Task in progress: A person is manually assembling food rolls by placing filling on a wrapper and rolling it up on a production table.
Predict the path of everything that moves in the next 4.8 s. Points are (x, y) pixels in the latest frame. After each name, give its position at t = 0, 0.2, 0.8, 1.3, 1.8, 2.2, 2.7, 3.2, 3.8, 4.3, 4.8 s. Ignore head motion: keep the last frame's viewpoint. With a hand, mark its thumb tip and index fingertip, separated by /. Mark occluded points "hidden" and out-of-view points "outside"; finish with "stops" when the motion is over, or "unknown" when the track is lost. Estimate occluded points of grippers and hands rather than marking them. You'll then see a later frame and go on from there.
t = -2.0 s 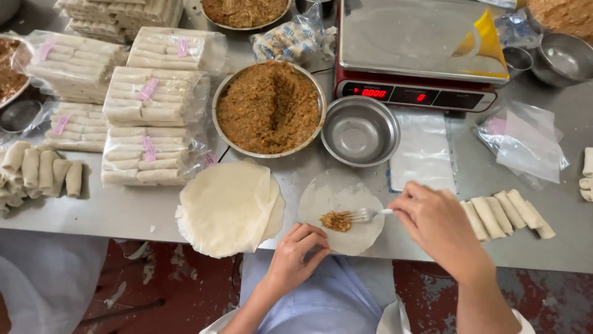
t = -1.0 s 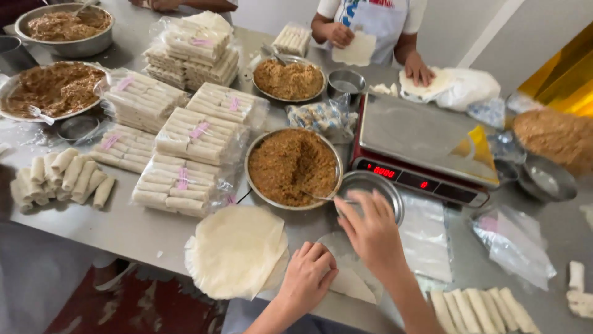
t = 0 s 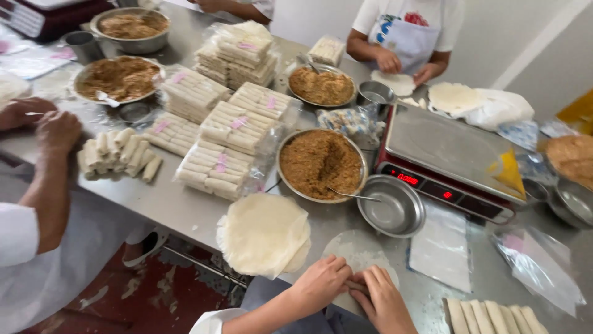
thin spring roll wrapper: (358, 267) (357, 265) (358, 262) (359, 266) (365, 264) (360, 266) (360, 257) (359, 253) (362, 247) (362, 248) (357, 259)
left hand: (348, 286)/(345, 279) (350, 280)/(350, 276) (337, 287)/(340, 263) (329, 271)/(333, 266) (351, 278)/(357, 271) (347, 279)/(349, 275) (351, 257)/(351, 257) (345, 256)/(347, 255) (350, 245)/(349, 243) (353, 251)/(350, 245) (350, 269)/(352, 252)
right hand: (350, 286)/(356, 288) (355, 284)/(357, 283) (363, 294)/(375, 272) (387, 288)/(378, 275) (364, 281)/(370, 260) (361, 281)/(359, 272) (360, 267)/(363, 262) (363, 264)/(363, 254) (369, 254)/(368, 247) (365, 255)/(367, 248) (363, 265)/(363, 252)

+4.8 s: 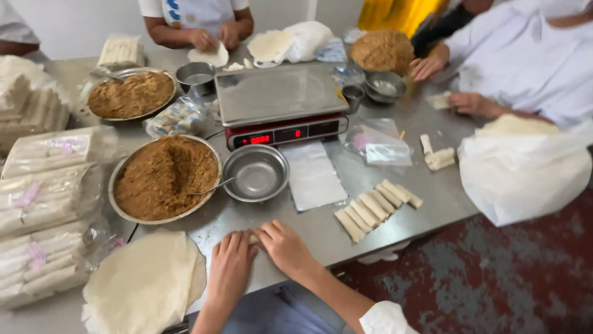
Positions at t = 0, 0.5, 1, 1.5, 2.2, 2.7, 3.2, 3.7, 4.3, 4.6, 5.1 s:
thin spring roll wrapper: (252, 239) (272, 284) (343, 230) stops
thin spring roll wrapper: hidden hidden hidden (154, 281) (146, 284) (132, 280) (167, 267) (78, 282) (244, 236) (247, 246) (259, 250)
left hand: (256, 250)/(249, 234) (266, 295)/(265, 275) (163, 287)/(162, 276) (111, 270)/(102, 273) (174, 264)/(159, 268) (109, 263)/(105, 255) (148, 256)/(142, 246) (66, 254)/(60, 246) (209, 237)/(206, 230) (230, 282)/(237, 283) (246, 282)/(242, 265)
right hand: (260, 241)/(253, 231) (284, 282)/(282, 269) (347, 231)/(356, 219) (254, 260)/(247, 256) (254, 261)/(247, 257) (255, 261)/(250, 257) (198, 277)/(180, 267) (176, 310)/(166, 281) (254, 231)/(254, 224) (278, 259)/(263, 258) (256, 225)/(253, 212)

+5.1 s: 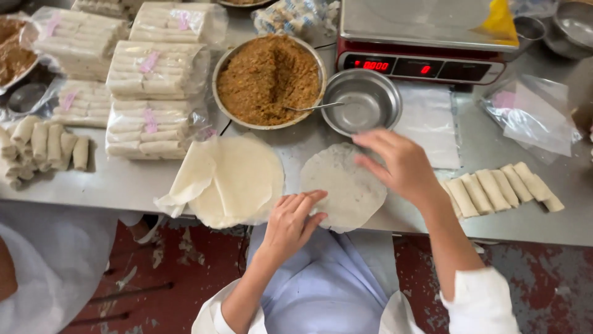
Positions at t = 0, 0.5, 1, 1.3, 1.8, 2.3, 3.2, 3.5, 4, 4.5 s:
metal fork: (313, 108) (313, 108) (313, 108) (313, 108) (298, 109) (308, 67) (303, 91) (304, 92) (361, 189) (360, 205)
left hand: (325, 213)/(324, 195) (320, 182)/(319, 166) (318, 184)/(317, 170) (319, 186)/(318, 172) (320, 186)/(318, 166) (320, 183)/(316, 175) (316, 187)/(312, 176) (317, 185)/(314, 174) (328, 232)/(328, 220) (326, 226)/(328, 226)
right hand: (354, 161)/(354, 146) (321, 174)/(320, 155) (336, 187)/(342, 155) (336, 186)/(337, 160) (316, 107)/(313, 112) (323, 75)/(317, 61) (308, 90)/(313, 92) (319, 92)/(324, 92) (385, 195)/(375, 183) (397, 217)/(389, 203)

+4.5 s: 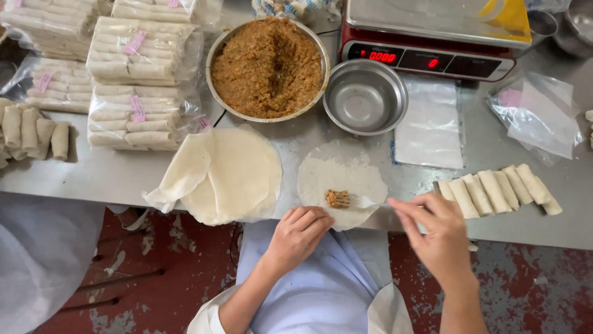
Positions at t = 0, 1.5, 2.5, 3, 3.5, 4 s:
metal fork: (363, 200) (307, 108) stops
thin spring roll wrapper: (341, 186) (345, 174) (345, 179) (343, 181) (346, 170) (346, 173)
left hand: (329, 223)/(331, 222) (337, 183)/(339, 177) (326, 206)/(325, 183) (319, 186)/(317, 187) (340, 189)/(344, 183) (341, 187)/(336, 187)
right hand: (401, 214)/(394, 200) (349, 189)/(348, 176) (351, 210)/(361, 181) (375, 194)/(365, 185) (353, 188)/(347, 178) (354, 186)/(350, 181)

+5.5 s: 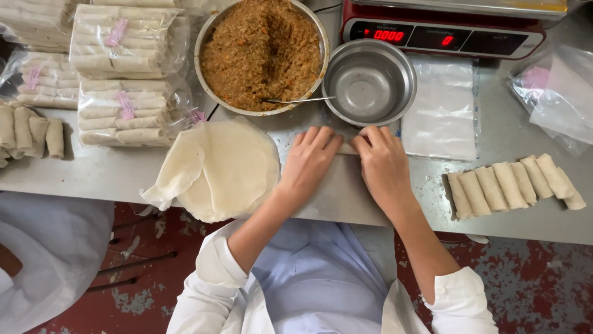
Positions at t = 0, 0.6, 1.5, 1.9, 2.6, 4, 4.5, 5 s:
thin spring roll wrapper: (347, 148) (352, 154) (448, 201) (457, 196) stops
thin spring roll wrapper: (219, 169) (219, 169) (219, 169) (219, 169) (221, 171) (203, 118) (355, 173) (334, 177)
left hand: (335, 148)/(336, 146) (340, 154)/(344, 148) (384, 243)/(395, 218) (341, 227)/(350, 210) (217, 155)/(191, 151) (183, 118)/(206, 115) (349, 176)/(340, 169) (348, 220)/(341, 217)
right hand: (359, 148)/(355, 146) (356, 149)/(357, 148) (469, 225)/(473, 206) (484, 208)/(499, 194) (368, 195)/(360, 184) (362, 196)/(358, 182) (360, 169)/(359, 164) (383, 198)/(362, 193)

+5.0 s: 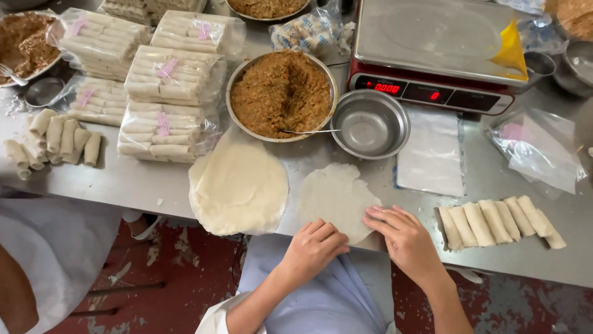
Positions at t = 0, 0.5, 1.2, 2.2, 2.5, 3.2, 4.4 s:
left hand: (349, 242)/(343, 240) (315, 223)/(315, 215) (319, 204)/(317, 194) (338, 252)/(334, 238) (341, 239)/(330, 239) (327, 225)/(324, 201) (338, 236)/(341, 222)
right hand: (382, 224)/(362, 218) (341, 156)/(350, 140) (341, 200)/(353, 168) (371, 203)/(375, 203) (374, 198)/(368, 193) (371, 208)/(374, 192) (370, 190)/(371, 166)

